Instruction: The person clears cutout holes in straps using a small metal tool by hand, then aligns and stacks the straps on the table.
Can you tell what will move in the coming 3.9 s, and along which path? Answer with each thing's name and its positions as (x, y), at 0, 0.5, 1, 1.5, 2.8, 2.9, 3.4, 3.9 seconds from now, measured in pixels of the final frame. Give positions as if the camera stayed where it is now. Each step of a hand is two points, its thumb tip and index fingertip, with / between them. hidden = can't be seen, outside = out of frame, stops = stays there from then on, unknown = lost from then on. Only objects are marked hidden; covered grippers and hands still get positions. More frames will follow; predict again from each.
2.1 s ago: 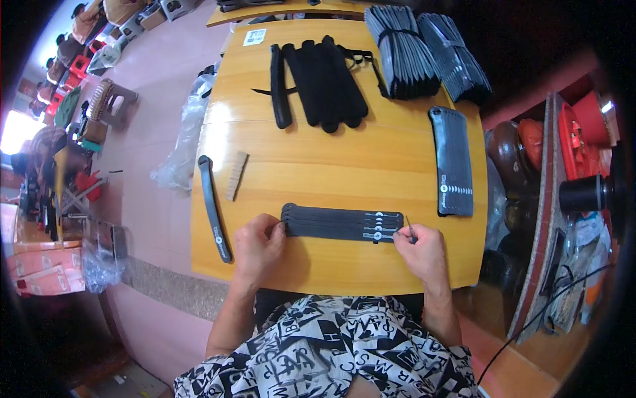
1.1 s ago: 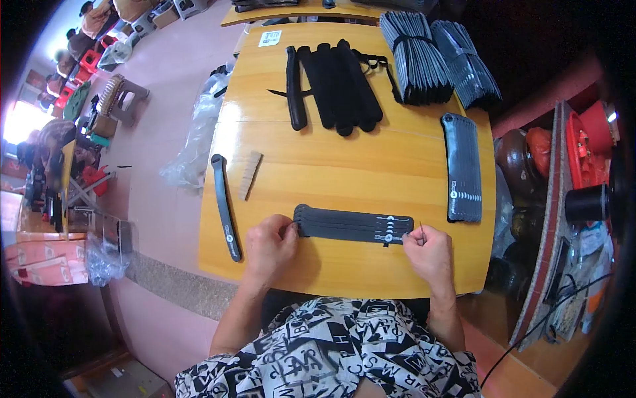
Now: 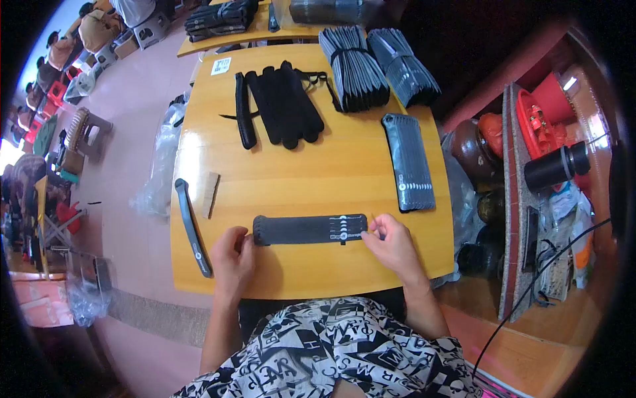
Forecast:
small metal pick tool: (377, 226) (323, 213) (344, 225) hidden (411, 238) (370, 256) hidden hidden
thin bunch of grey logo straps: (191, 228) (191, 228) (186, 219) (194, 227) (354, 257) (338, 254) (362, 261) (359, 261)
left hand: (248, 237)/(246, 233) (314, 256)/(308, 223) (193, 238)/(180, 230) (196, 250)/(187, 240) (306, 264)/(301, 247) (307, 266)/(303, 248) (303, 279)/(302, 256) (304, 276)/(303, 255)
right hand: (364, 235)/(371, 229) (326, 220)/(333, 222) (343, 237)/(341, 222) (301, 276)/(302, 256) (414, 249)/(414, 227) (380, 274)/(373, 247) (336, 296)/(322, 270) (337, 291)/(323, 262)

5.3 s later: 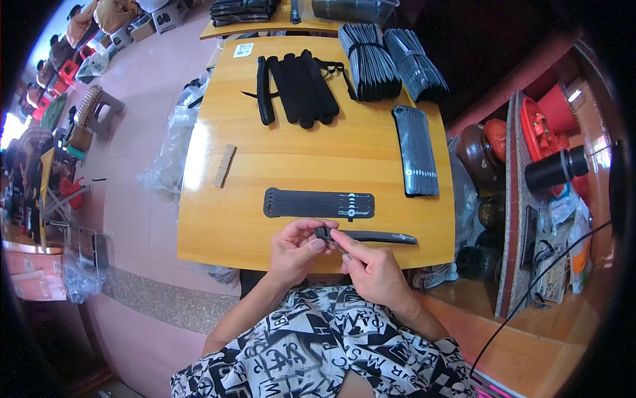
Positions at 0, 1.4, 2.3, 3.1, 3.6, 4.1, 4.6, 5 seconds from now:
small metal pick tool: (339, 248) hidden hidden hidden hidden hidden hidden (415, 223)
thin bunch of grey logo straps: (367, 236) (380, 230) (384, 228) (379, 239) (376, 243) (370, 249) (354, 251) (313, 245)
left hand: (320, 244)/(320, 223) (342, 249)/(344, 240) (350, 253)/(348, 240) (340, 250)/(338, 230) (338, 253)/(334, 233) (329, 257)/(331, 240) (309, 251)/(310, 248) (256, 232)/(269, 227)
right hand: (347, 257)/(336, 231) (363, 271)/(354, 237) (366, 270)/(358, 236) (358, 259)/(346, 235) (353, 262)/(336, 241) (347, 270)/(328, 251) (334, 268)/(313, 248) (421, 231)/(400, 205)

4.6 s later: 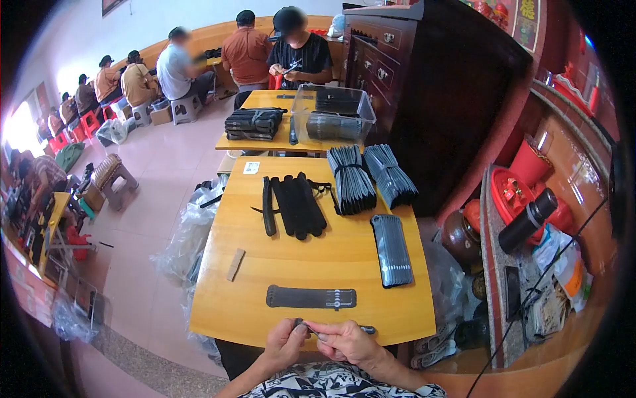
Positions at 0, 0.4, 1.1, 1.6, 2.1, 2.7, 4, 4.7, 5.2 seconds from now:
small metal pick tool: hidden (375, 300) (358, 258) (347, 233) (361, 236) hidden (315, 322) hidden hidden
thin bunch of grey logo straps: (336, 326) (304, 323) (315, 330) (182, 302) (247, 321) (335, 337) (336, 305) (335, 307) (337, 315)
black strap with loop end: hidden hidden hidden (283, 258) (314, 244) stops
left hand: (302, 328)/(302, 326) (261, 312)/(271, 310) (291, 327)/(301, 331) (135, 314)/(142, 312) (200, 320)/(206, 321) (290, 322)/(294, 317) (294, 316)/(297, 299) (295, 316)/(297, 300) (299, 319)/(303, 305)
right hand: (320, 337)/(304, 323) (379, 304)/(363, 289) (299, 330)/(308, 328) (336, 232)/(336, 243) (351, 239)/(351, 250) outside (322, 333)/(310, 302) (324, 332)/(309, 305) (329, 335)/(313, 309)

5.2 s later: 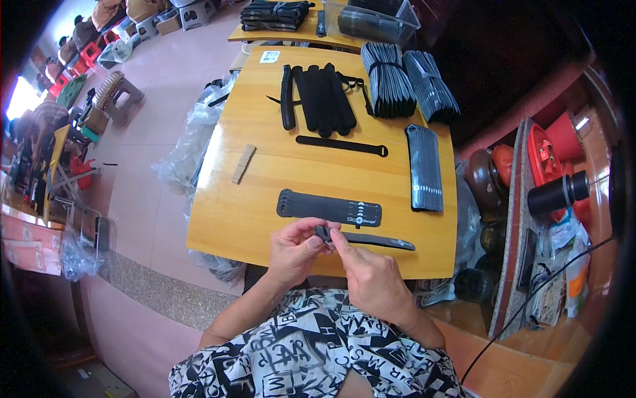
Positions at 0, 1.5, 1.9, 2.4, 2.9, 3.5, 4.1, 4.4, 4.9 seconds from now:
small metal pick tool: hidden (339, 257) (341, 262) (341, 265) (343, 266) (345, 265) (345, 263) (345, 263) (381, 240)
thin bunch of grey logo straps: (366, 239) (363, 239) (371, 244) (369, 247) (369, 243) (366, 226) (363, 227) (364, 232) (358, 235)
left hand: (317, 239)/(324, 221) (315, 247)/(321, 227) (324, 256)/(328, 236) (322, 256)/(329, 236) (327, 258)/(333, 241) (335, 256)/(334, 244) (339, 257)/(337, 238) (329, 253)/(333, 234) (317, 243)/(316, 243)
right hand: (352, 264)/(338, 228) (344, 268)/(333, 234) (352, 272)/(337, 241) (353, 275)/(338, 243) (353, 276)/(337, 243) (351, 274)/(342, 241) (351, 271)/(341, 240) (346, 268)/(332, 241) (339, 257)/(323, 235)

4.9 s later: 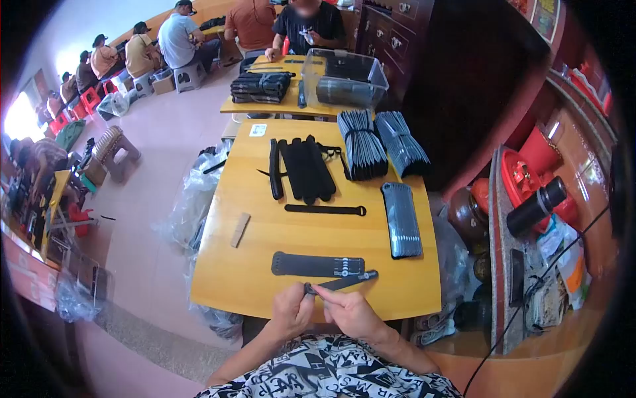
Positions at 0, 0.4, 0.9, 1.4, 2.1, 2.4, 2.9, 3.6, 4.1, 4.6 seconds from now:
small metal pick tool: (360, 284) (383, 265) (384, 274) hidden hidden hidden (357, 217) hidden hidden (313, 307)
thin bunch of grey logo straps: (342, 284) (324, 278) (295, 278) (294, 265) (292, 276) (199, 267) (176, 273) (316, 303) (317, 298) (331, 286)
black strap with loop end: hidden (356, 262) hidden hidden hidden (276, 261) (314, 232) (326, 224) stops
left hand: (308, 293)/(307, 293) (284, 288)/(295, 290) (254, 288)/(264, 285) (271, 302)/(277, 295) (260, 300)/(265, 291) (161, 272)/(169, 273) (137, 287)/(141, 285) (270, 295)/(272, 284) (291, 296)/(296, 287) (296, 304)/(294, 291)
right hand: (327, 302)/(312, 286) (389, 264)/(380, 256) (359, 282)/(364, 264) (276, 301)/(284, 290) (262, 303)/(279, 296) (328, 249)/(339, 263) (351, 224)/(355, 234) (365, 218)/(374, 223) (336, 298)/(329, 280) (318, 312)/(311, 287)

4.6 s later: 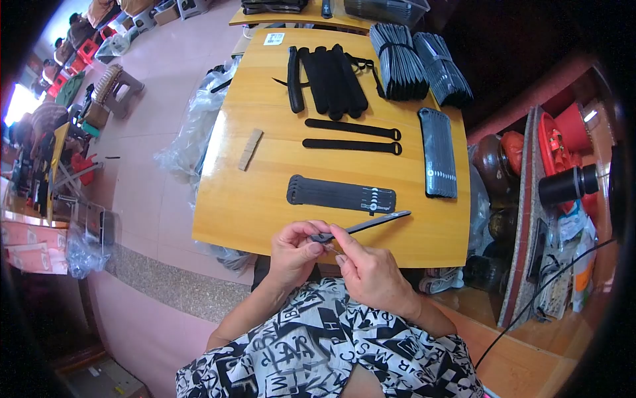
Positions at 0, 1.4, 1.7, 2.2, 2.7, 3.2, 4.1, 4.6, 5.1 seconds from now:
thin bunch of grey logo straps: (362, 226) (366, 231) (366, 234) (369, 236) (370, 233) (395, 246) (395, 189) (372, 184) (365, 189)
left hand: (317, 247)/(314, 229) (324, 254)/(323, 235) (325, 258)/(324, 237) (330, 260)/(328, 242) (335, 263)/(330, 244) (357, 270)/(359, 259) (357, 277)/(375, 261) (358, 271)/(368, 259) (355, 262)/(367, 256)
right hand: (344, 259)/(337, 225) (351, 268)/(350, 241) (351, 277)/(343, 255) (352, 276)/(341, 250) (354, 273)/(338, 250) (377, 292)/(366, 263) (393, 283)/(382, 260) (393, 272)/(381, 252) (383, 264)/(367, 247)

